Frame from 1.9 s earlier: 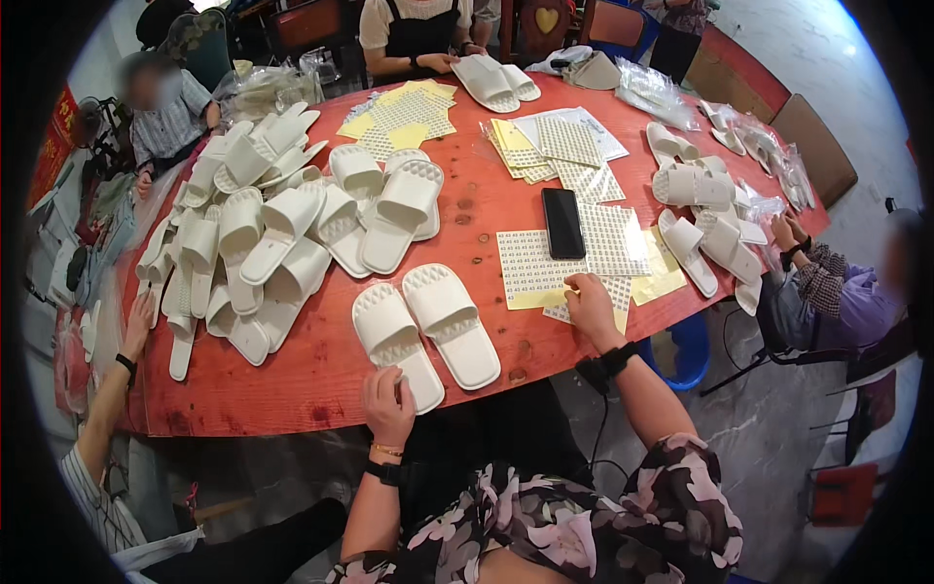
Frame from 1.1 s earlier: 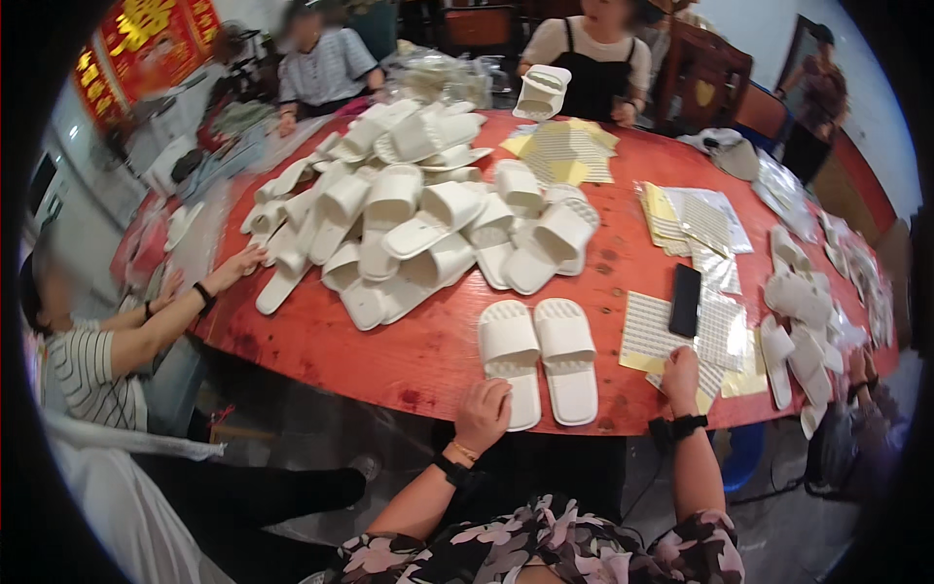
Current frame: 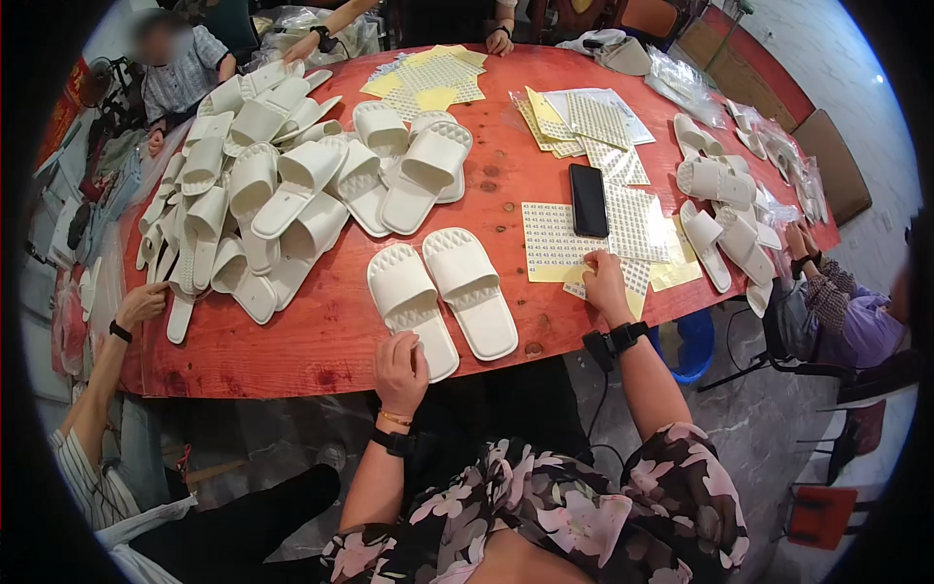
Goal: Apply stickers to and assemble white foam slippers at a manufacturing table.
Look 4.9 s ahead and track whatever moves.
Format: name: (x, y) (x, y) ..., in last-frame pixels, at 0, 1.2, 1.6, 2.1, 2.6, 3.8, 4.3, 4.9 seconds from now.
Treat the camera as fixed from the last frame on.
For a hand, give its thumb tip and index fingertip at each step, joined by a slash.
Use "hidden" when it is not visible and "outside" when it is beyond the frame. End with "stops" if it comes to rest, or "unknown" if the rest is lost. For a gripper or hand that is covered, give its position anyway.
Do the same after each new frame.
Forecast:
white foam slipper: (410, 308) (410, 308) (410, 308) (413, 303) (276, 344) (210, 369) stops
white foam slipper: (468, 292) (468, 292) (468, 292) (470, 287) (310, 319) (224, 323) stops
white foam slipper: (705, 245) (705, 245) (705, 245) (705, 245) (705, 245) (705, 245) (704, 246) (711, 227)
left hand: (416, 349)/(414, 338) (419, 348)/(417, 337) (420, 344)/(418, 333) (485, 317)/(454, 296) (326, 338)/(298, 337) (403, 340)/(387, 321) (411, 335)/(393, 317) (414, 339)/(395, 321)
right hand: (589, 272)/(589, 263) (495, 327)/(494, 313) (505, 299)/(513, 291) (527, 301)/(529, 296) (529, 299)/(528, 297) (609, 263)/(604, 269) (716, 240)/(729, 243) (718, 212)/(715, 202)

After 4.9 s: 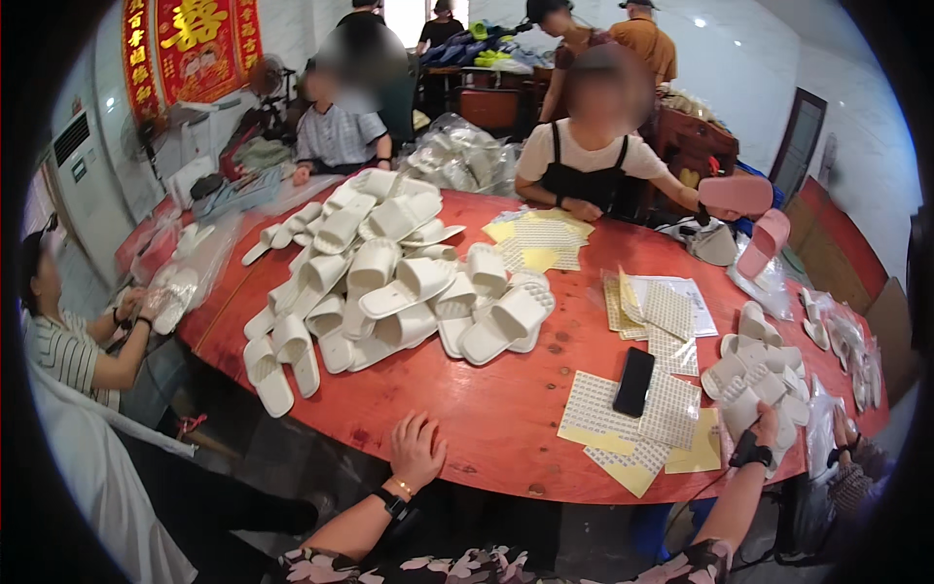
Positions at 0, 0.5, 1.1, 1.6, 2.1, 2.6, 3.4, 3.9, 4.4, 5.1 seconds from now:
white foam slipper: (747, 416) (772, 363) (644, 351) (443, 422) (424, 433) (426, 434) (446, 436) stops
white foam slipper: hidden (733, 364) (623, 384) (490, 393) (486, 403) (484, 411) (497, 414) stops
left hand: (443, 443)/(435, 422) (436, 439)/(430, 417) (441, 442)/(431, 416) (435, 445)/(409, 412) (420, 428)/(414, 389) (444, 442)/(427, 396) (466, 446)/(453, 402) stops
right hand: (757, 402)/(757, 391) (794, 352)/(795, 337) (700, 360)/(704, 319) (537, 434)/(545, 417) (508, 443)/(524, 420) (496, 460)/(518, 420) (473, 474)/(473, 465) stops

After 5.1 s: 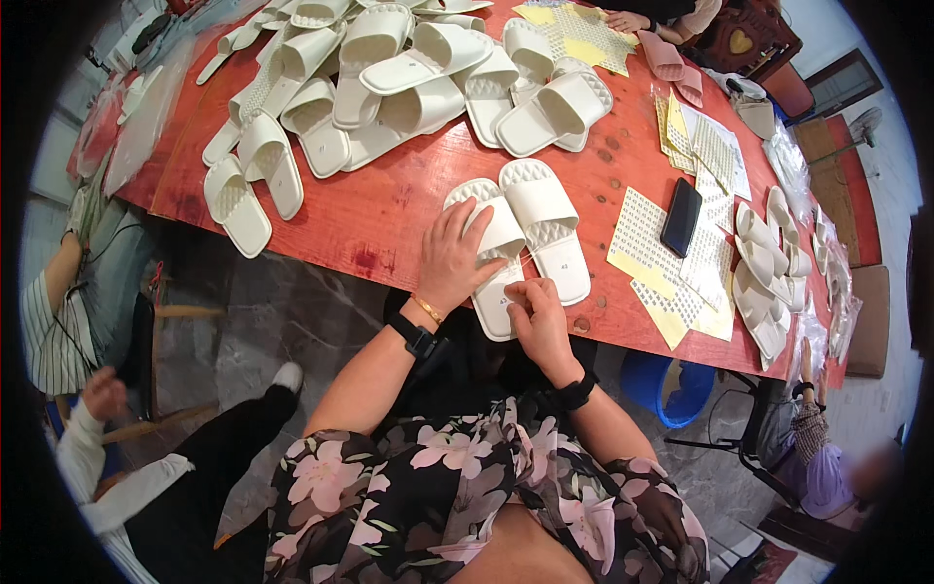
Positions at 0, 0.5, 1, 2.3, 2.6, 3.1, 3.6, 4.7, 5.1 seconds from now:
right hand: (512, 309)/(511, 293) (516, 306)/(515, 295) (512, 289)/(516, 286) (509, 303)/(512, 298) (513, 299)/(512, 296) (512, 298)/(509, 296) (515, 295)/(511, 294) (504, 296)/(507, 293) (504, 301)/(509, 296)

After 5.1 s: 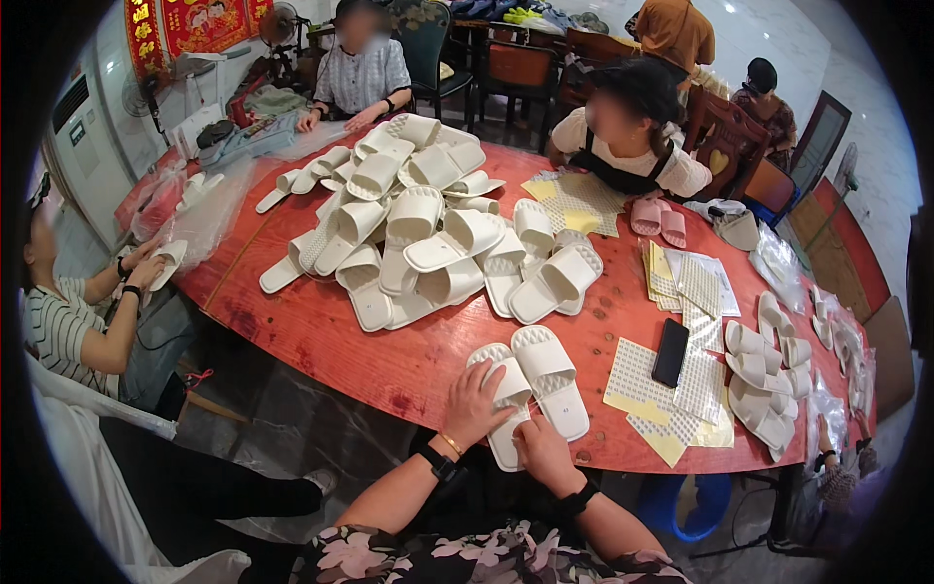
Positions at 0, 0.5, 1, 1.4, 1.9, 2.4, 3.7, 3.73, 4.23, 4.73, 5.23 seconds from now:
right hand: (516, 441)/(520, 436) (519, 438)/(521, 433) (520, 441)/(521, 437) (521, 440)/(521, 435) (573, 410)/(578, 408) stops

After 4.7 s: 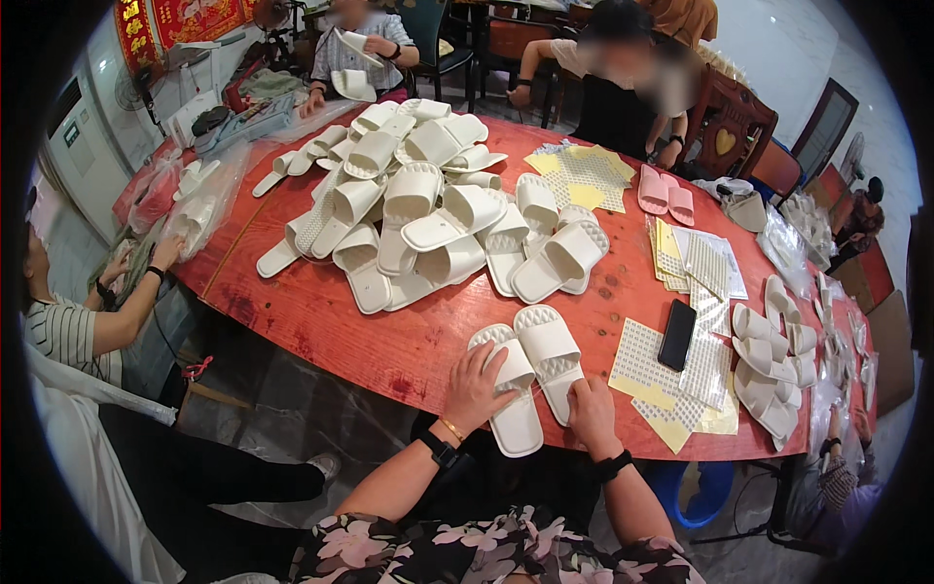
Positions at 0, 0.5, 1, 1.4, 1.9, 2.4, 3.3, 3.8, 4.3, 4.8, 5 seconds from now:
left hand: (515, 393)/(503, 350) (509, 389)/(500, 345) (499, 389)/(492, 347) (490, 381)/(484, 339) (499, 394)/(487, 352) (502, 389)/(489, 349) stops
right hand: (571, 395)/(574, 392) (573, 396)/(576, 394) (697, 432)/(688, 443) (743, 483)/(745, 480) (740, 491)/(732, 499) (744, 485)/(737, 489) (749, 482)/(752, 479) (752, 485)/(752, 479) (701, 421)/(699, 415) (664, 418)/(664, 418) (664, 414)/(664, 414)

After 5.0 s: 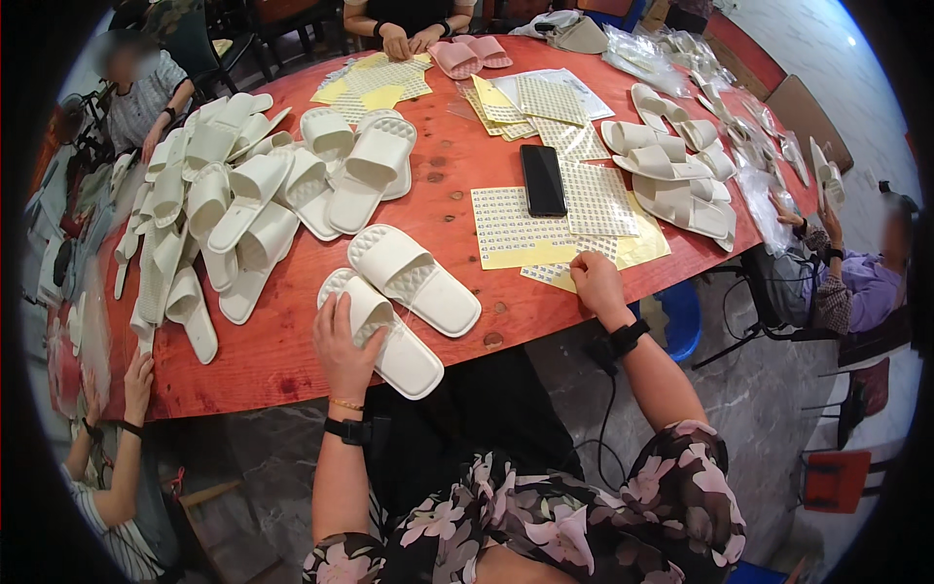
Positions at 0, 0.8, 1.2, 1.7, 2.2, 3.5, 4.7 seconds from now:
left hand: (378, 331)/(343, 295) (383, 331)/(346, 296) (384, 328)/(349, 294) (397, 329)/(357, 295) (397, 323)/(359, 289) (391, 329)/(352, 293) (418, 339)/(384, 323)
right hand: (574, 267)/(575, 267) (539, 245)/(540, 244) (542, 248)/(542, 244) (551, 249)/(552, 247) (549, 245)/(552, 238) (449, 287)/(452, 281) (441, 335)/(445, 285)

